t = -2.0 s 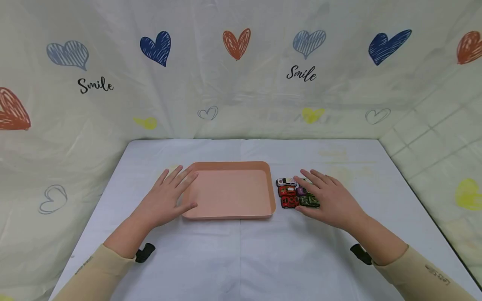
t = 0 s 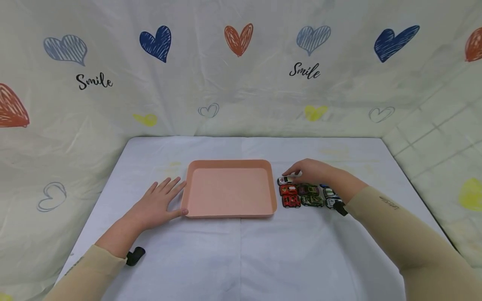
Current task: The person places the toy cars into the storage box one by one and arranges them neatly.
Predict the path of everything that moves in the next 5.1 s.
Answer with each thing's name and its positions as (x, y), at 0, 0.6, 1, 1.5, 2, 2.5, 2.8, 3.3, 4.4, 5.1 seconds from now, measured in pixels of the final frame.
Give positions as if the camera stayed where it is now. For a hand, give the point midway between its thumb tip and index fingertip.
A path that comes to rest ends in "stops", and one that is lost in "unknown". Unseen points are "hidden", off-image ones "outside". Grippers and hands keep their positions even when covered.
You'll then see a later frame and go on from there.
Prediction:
white and pink toy car: (287, 180) (287, 180) (287, 179) (288, 175) (283, 172) (265, 171) (252, 171) (234, 181) (215, 199) (212, 200)
right hand: (294, 180) (293, 180) (292, 179) (295, 174) (290, 170) (272, 170) (259, 171) (240, 181) (221, 198) (217, 199)

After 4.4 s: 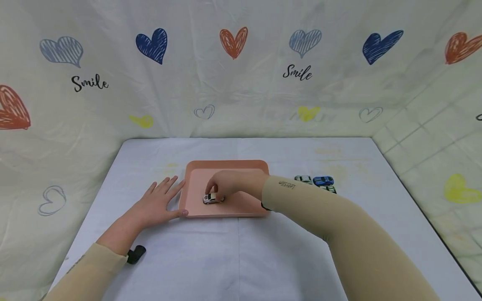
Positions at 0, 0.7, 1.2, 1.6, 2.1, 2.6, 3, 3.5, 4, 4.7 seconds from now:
right hand: (219, 197) (214, 199) (212, 202) (211, 203) (212, 201) (216, 193) (229, 182) (261, 181) (289, 183) (291, 188)

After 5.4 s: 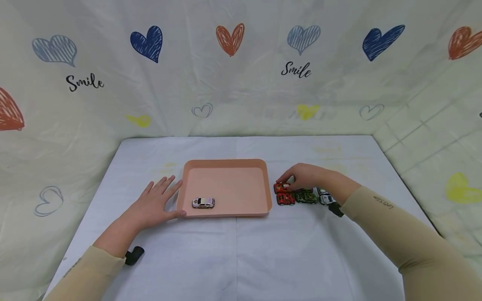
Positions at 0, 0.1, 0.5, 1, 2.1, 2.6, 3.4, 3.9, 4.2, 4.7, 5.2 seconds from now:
orange-red toy car with white markings: (282, 188) (282, 188) (282, 187) (282, 183) (259, 171) (235, 172) (214, 183) (209, 186) (208, 187) stops
right hand: (289, 187) (289, 187) (287, 186) (287, 182) (264, 169) (239, 172) (217, 183) (212, 185) stops

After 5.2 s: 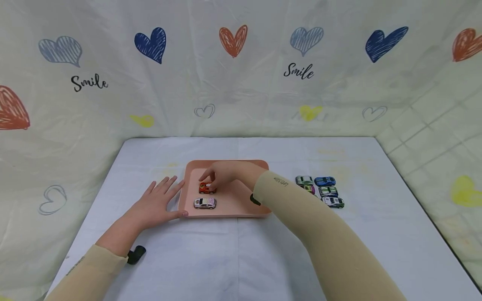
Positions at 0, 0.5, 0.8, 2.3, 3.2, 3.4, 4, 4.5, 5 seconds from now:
red toy car with black markings: (286, 201) (286, 201) (286, 201) (286, 201) (285, 201) (285, 201) (285, 201) (287, 196) (284, 187)
right hand: (210, 186) (214, 180) (221, 176) (291, 196) (292, 202) (292, 203) (290, 204) (292, 198) (289, 188)

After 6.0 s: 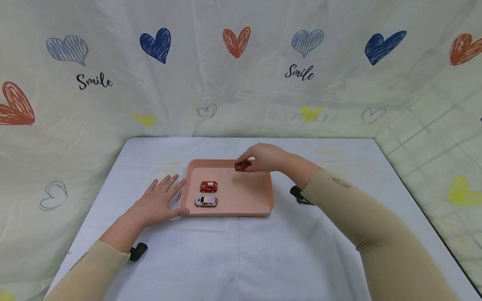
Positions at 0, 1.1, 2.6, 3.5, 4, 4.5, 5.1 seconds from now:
red toy car with black markings: (242, 166) (213, 170) (209, 172) stops
right hand: (247, 168) (217, 172) (213, 174) (213, 172) (221, 168) (245, 166) (280, 174)

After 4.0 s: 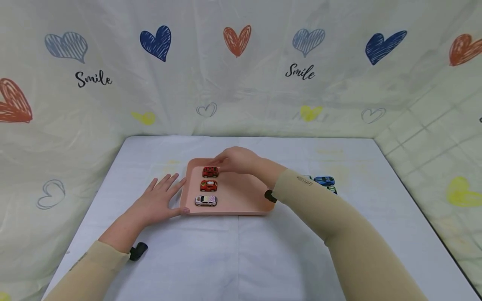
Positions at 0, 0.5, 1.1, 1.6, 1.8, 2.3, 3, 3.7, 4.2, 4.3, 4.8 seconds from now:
mint green toy car: (304, 179) (304, 179) (304, 179) (304, 179) (304, 179) (304, 179) (304, 177) (303, 175) (301, 171) (299, 171) (286, 170)
right hand: (221, 167) (245, 165) (281, 173) (305, 177) (309, 176) (309, 179) (308, 179) (307, 176) (304, 173) (303, 173) (290, 172)

